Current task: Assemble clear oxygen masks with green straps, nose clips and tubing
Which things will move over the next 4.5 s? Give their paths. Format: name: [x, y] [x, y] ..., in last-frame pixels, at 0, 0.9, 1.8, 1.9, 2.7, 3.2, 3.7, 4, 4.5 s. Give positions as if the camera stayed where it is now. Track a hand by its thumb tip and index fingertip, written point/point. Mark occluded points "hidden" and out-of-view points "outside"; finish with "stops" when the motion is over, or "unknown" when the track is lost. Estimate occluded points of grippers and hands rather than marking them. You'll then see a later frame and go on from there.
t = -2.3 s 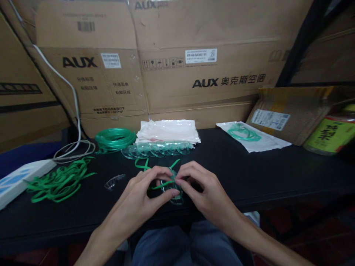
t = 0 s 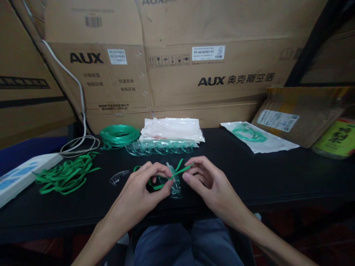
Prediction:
clear oxygen mask: [174, 184] [186, 186] [188, 150] [195, 149] [199, 160] [197, 162] [191, 167] [177, 172] [178, 173]
green elastic strap: [161, 185] [174, 196] [165, 175] [168, 173] [195, 168] [194, 171] [183, 174] [169, 178] [173, 177]
left hand: [170, 182]/[171, 177] [184, 156]/[178, 164] [173, 149]/[175, 149] [176, 149]/[178, 150] [182, 158]/[184, 158] [181, 158]/[183, 158] [179, 157]/[183, 155] [180, 159]/[186, 156] [182, 161]/[190, 158]
right hand: [183, 175]/[185, 168] [190, 198]/[181, 176] [191, 161]/[197, 144] [194, 160]/[204, 145] [189, 169]/[206, 152] [187, 171]/[204, 154] [186, 174]/[194, 165] [194, 173]/[185, 176] [187, 170]/[190, 169]

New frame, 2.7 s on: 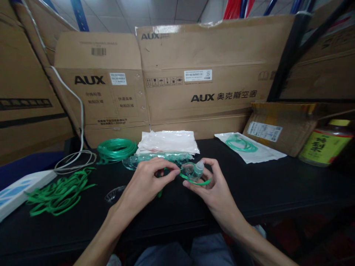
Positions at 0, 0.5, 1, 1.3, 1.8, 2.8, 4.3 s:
clear oxygen mask: [192, 174] [191, 175] [186, 181] [173, 186] [174, 187] [180, 197] [184, 199]
green elastic strap: [190, 182] [189, 184] [178, 188] [165, 193] [169, 191] [166, 203] [166, 197]
left hand: [177, 171]/[180, 172] [176, 171]/[179, 172] [175, 171]/[178, 168] [176, 172]/[181, 170] [178, 175]/[185, 171] [180, 190]/[186, 185] [154, 201]/[165, 170]
right hand: [184, 182]/[200, 165] [182, 185]/[198, 167] [181, 188]/[189, 179] [190, 186]/[181, 189] [182, 184]/[185, 182] [183, 182]/[180, 184] [185, 184]/[183, 192]

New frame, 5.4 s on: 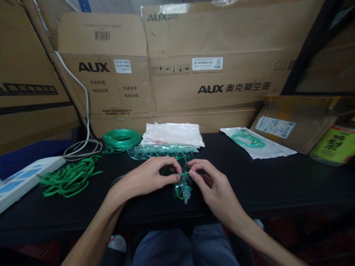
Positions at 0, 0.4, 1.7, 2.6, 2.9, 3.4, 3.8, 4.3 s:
clear oxygen mask: [184, 188] [180, 187] [178, 182] [184, 166] [189, 162] [190, 166] [190, 163] [193, 168]
green elastic strap: [177, 186] [173, 188] [171, 185] [178, 176] [177, 175] [179, 179] [181, 169] [181, 174]
left hand: [181, 177]/[182, 176] [180, 176]/[181, 178] [177, 170]/[179, 171] [180, 158]/[180, 164] [180, 159]/[184, 157] [186, 170]/[189, 158] [186, 177]/[187, 172] [185, 178]/[185, 182]
right hand: [191, 171]/[190, 176] [184, 177]/[185, 174] [193, 180]/[179, 176] [187, 172]/[180, 165] [190, 169]/[185, 158] [187, 172]/[187, 162] [190, 169]/[189, 162] [185, 175]/[188, 163]

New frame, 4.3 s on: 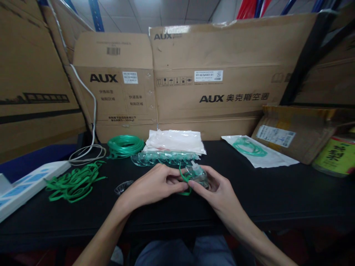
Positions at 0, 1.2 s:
clear oxygen mask: [196, 176] [203, 173]
green elastic strap: [184, 182] [183, 191]
left hand: [188, 185]/[188, 190] [146, 138]/[145, 140]
right hand: [188, 183]/[190, 170] [194, 176]/[192, 168]

